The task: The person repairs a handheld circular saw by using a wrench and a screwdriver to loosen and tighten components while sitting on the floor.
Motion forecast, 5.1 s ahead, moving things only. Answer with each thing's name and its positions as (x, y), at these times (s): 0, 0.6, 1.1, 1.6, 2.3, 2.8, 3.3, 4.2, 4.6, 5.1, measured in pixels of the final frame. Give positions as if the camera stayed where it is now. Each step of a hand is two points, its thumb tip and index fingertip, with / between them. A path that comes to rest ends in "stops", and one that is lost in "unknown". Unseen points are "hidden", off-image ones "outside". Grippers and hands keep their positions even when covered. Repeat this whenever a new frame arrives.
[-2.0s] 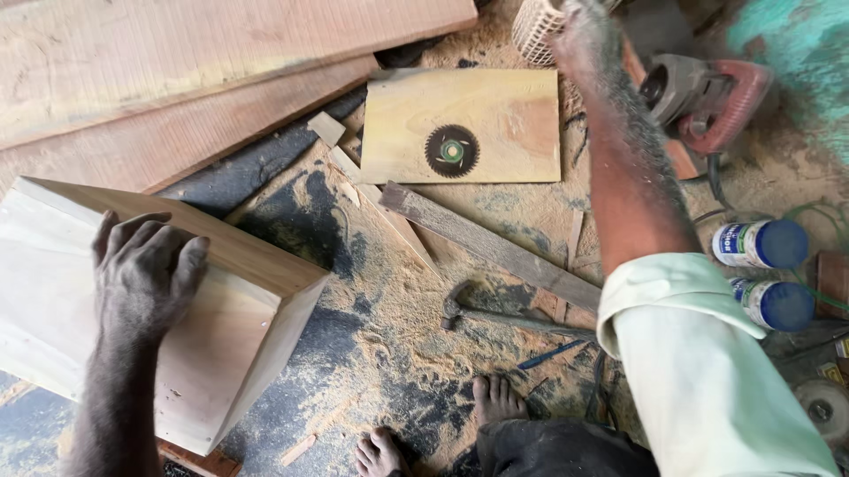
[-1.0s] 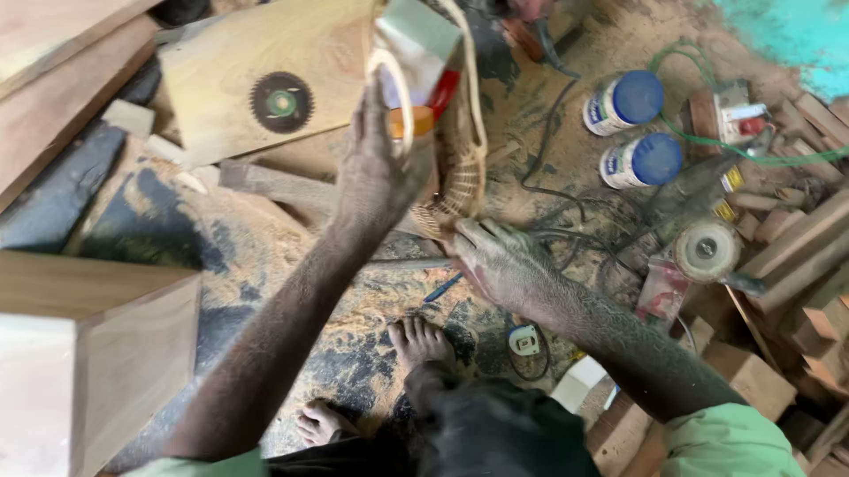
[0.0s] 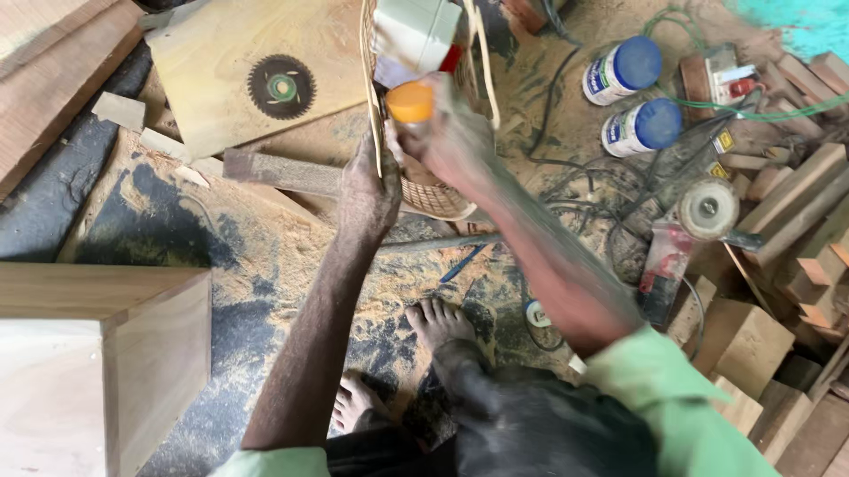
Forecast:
cream plastic basket: (427, 109) (430, 126) (427, 129) (419, 142) (422, 151) (428, 140) (420, 139) (413, 116) (443, 153) (446, 168)
jar with orange lid: (411, 109) (578, 90) (543, 99) stops
small steel wrench: hidden hidden hidden hidden (444, 114) (544, 180) (532, 168) (501, 140) stops
pale green box: (417, 29) (417, 29) (417, 29) (417, 29) (417, 29) (417, 29) (409, 54) (391, 122) stops
small clear plastic case: (394, 72) (394, 72) (394, 72) (394, 72) (394, 72) (394, 72) (394, 72) (372, 92) (399, 148) (404, 164)
left hand: (389, 149)/(374, 113) (385, 165)/(372, 125) (391, 165)/(374, 127) (370, 175)/(351, 137) (382, 185)/(363, 148) (380, 177)/(370, 148) (380, 185)/(360, 143) (381, 191)/(357, 148) (399, 226)/(379, 182) (399, 257)/(383, 210)
right hand: (389, 133)/(426, 74) (551, 107)/(621, 77) (466, 188)/(455, 176) (443, 177)/(449, 176) (463, 147)/(465, 147) (550, 187)/(554, 189) unknown

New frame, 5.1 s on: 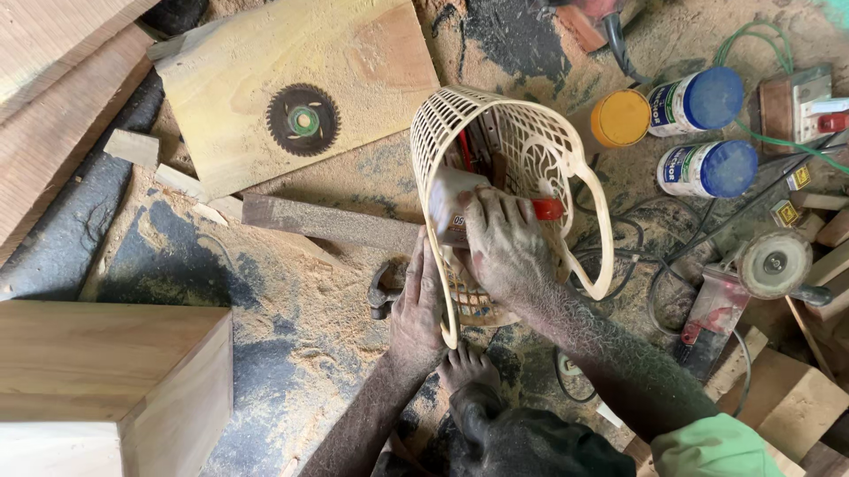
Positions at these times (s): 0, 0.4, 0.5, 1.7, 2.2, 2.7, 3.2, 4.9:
cream plastic basket: (496, 196) (504, 198) (503, 200) (493, 180) (413, 148) (428, 158) (457, 148) hidden
red-handled screwdriver: (544, 209) (544, 209) (544, 209) (544, 209) (544, 209) (544, 209) hidden (587, 232)
small clear plastic case: (455, 201) (490, 175) (493, 165) (445, 178) (398, 163) (412, 169) (455, 161) hidden
left hand: (441, 290)/(427, 244) (440, 287)/(433, 253) (440, 284)/(431, 252) (466, 284)/(431, 231) (421, 243)/(386, 209) (438, 242)/(400, 208) (444, 232)/(420, 184) unknown
right hand: (474, 225)/(476, 194) (465, 198)/(513, 163) (470, 188)/(523, 149) (465, 180)/(470, 153) (416, 164)/(404, 117) (424, 173)/(416, 127) (559, 229)/(578, 204) (603, 257)/(588, 238)

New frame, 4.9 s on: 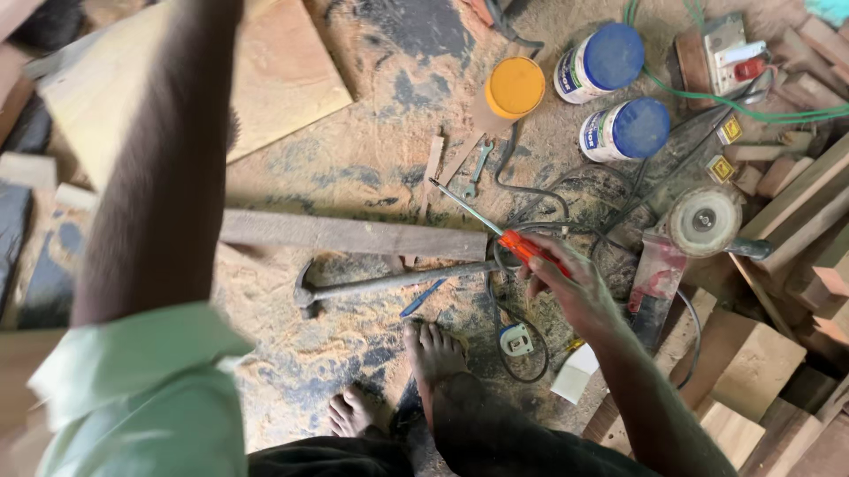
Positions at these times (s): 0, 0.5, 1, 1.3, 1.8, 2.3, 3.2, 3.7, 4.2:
red-handled screwdriver: (511, 241) (390, 322) outside (212, 401) (241, 322) (228, 297) (243, 293) (198, 453) outside
small steel wrench: (478, 171) (478, 171) (488, 196) (492, 206) (628, 100) (754, 2) hidden hidden hidden
red handheld circular saw: (464, 37) (464, 37) (464, 37) (464, 37) (464, 37) (464, 37) hidden hidden (236, 384)
right hand: (538, 260)/(528, 240) (433, 254)/(413, 259) (466, 148)/(461, 134) (467, 203)/(472, 185) (723, 14)/outside (733, 17)/outside unknown

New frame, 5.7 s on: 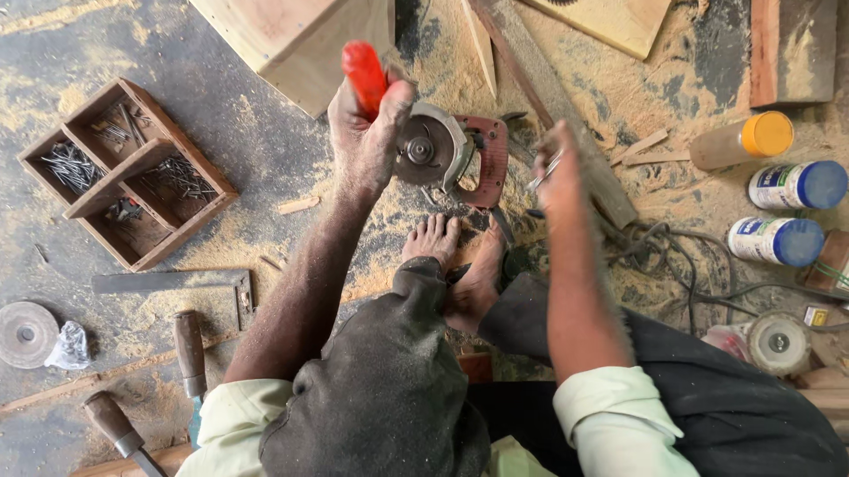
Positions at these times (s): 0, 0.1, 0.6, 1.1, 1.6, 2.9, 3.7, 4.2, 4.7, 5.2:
red-handled screwdriver: (367, 82) (383, 76) (393, 118) (377, 63) (408, 25) (222, 54) (305, 89) (301, 82) (270, 53) (358, 34)
small steel wrench: (548, 167) (565, 157) (510, 105) (489, 145) hidden (443, 107) (398, 224) (384, 222) (479, 98) (520, 136)
red handheld circular saw: (448, 155) (448, 155) (448, 155) (437, 161) (461, 138) (453, 135) stops
left hand: (405, 90)/(399, 88) (398, 102)/(409, 80) (409, 138)/(399, 116) (400, 76)/(382, 58) (434, 40)/(433, 32) (181, 28)/(198, 21) (262, 61)/(284, 49) (267, 58)/(269, 46) (209, 3)/outside (379, 31)/(396, 57)
right hand: (561, 130)/(547, 136) (579, 122)/(574, 113) (512, 101)/(493, 88) (459, 137)/(479, 128) (472, 154)/(479, 119) (438, 125)/(420, 140) (335, 183)/(324, 161) (348, 179)/(327, 153) (445, 88)/(460, 87) (512, 102)/(496, 98)

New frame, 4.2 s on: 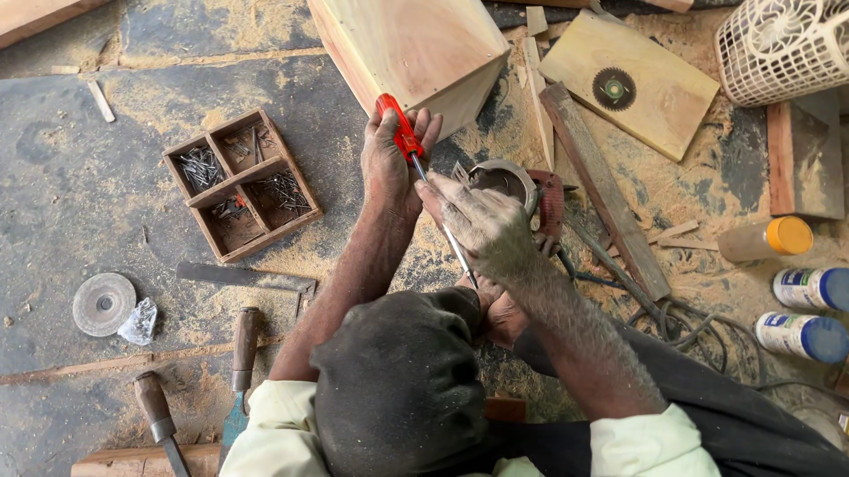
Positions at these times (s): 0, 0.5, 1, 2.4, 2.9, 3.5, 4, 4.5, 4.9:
red-handled screwdriver: (403, 135) (400, 109) (469, 107) (458, 170) (460, 174) (448, 152) (449, 156) (462, 164) (463, 164)
small steel wrench: (458, 252) (553, 169) (573, 212) (512, 206) (526, 195) (534, 204) (530, 211) (531, 210) (513, 220)
left hand: (386, 113)/(385, 106) (377, 68)/(380, 48) (489, 107)/(490, 129) (500, 164)/(477, 172) (503, 168)/(478, 175) (486, 146)/(471, 162) (491, 152)/(474, 158) (501, 164)/(481, 171) (502, 163)/(480, 169)
right hand: (436, 212)/(426, 187) (528, 157)/(538, 159) (570, 182)/(555, 178) (511, 207)/(512, 210) (529, 191)/(530, 199) (552, 187)/(559, 182) (548, 210)/(552, 215) (549, 213)/(552, 220) (525, 234)/(527, 247)

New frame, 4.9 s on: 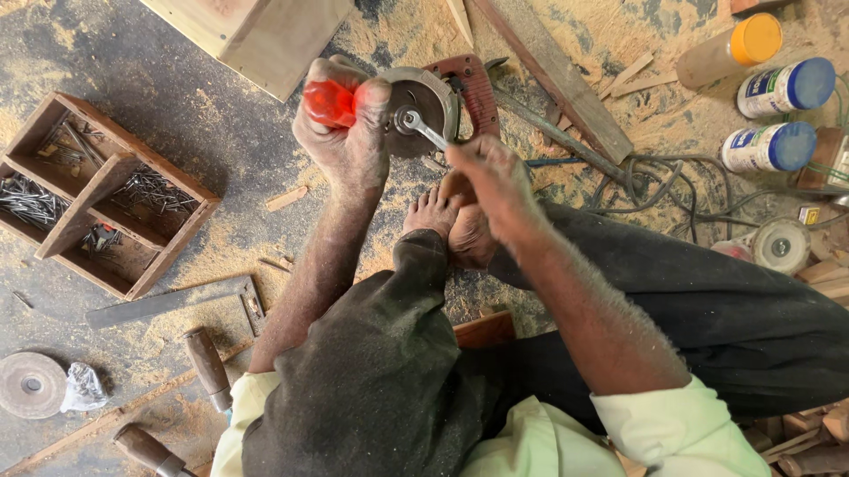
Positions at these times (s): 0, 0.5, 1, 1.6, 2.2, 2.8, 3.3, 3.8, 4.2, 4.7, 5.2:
red-handled screwdriver: (333, 105) (343, 102) (397, 91) (436, 127) (327, 109) (277, 13) outside outside outside (312, 119) (347, 135)
small steel wrench: (432, 135) (432, 108) (440, 96) (449, 84) (406, 80) (420, 91) (419, 91) (429, 75) (441, 104) (452, 99) (433, 96)
left hand: (381, 87)/(361, 99) (381, 116)/(368, 89) (437, 102)/(414, 85) (483, 133)/(456, 121) (405, 77)/(392, 74) (321, 2)/(326, 12) outside/(358, 3) outside/(336, 15) outside/(347, 15) (346, 108)/(323, 127) (372, 130)/(366, 136)
right hand: (451, 149)/(459, 161) (457, 98)/(465, 99) (452, 82)/(461, 80) (450, 79)/(455, 79) (416, 49)/(424, 46) (433, 62)/(445, 54) (433, 66)/(444, 52) (448, 49)/(452, 54) (472, 89)/(467, 94) (488, 84)/(483, 92) (463, 71)/(461, 78)

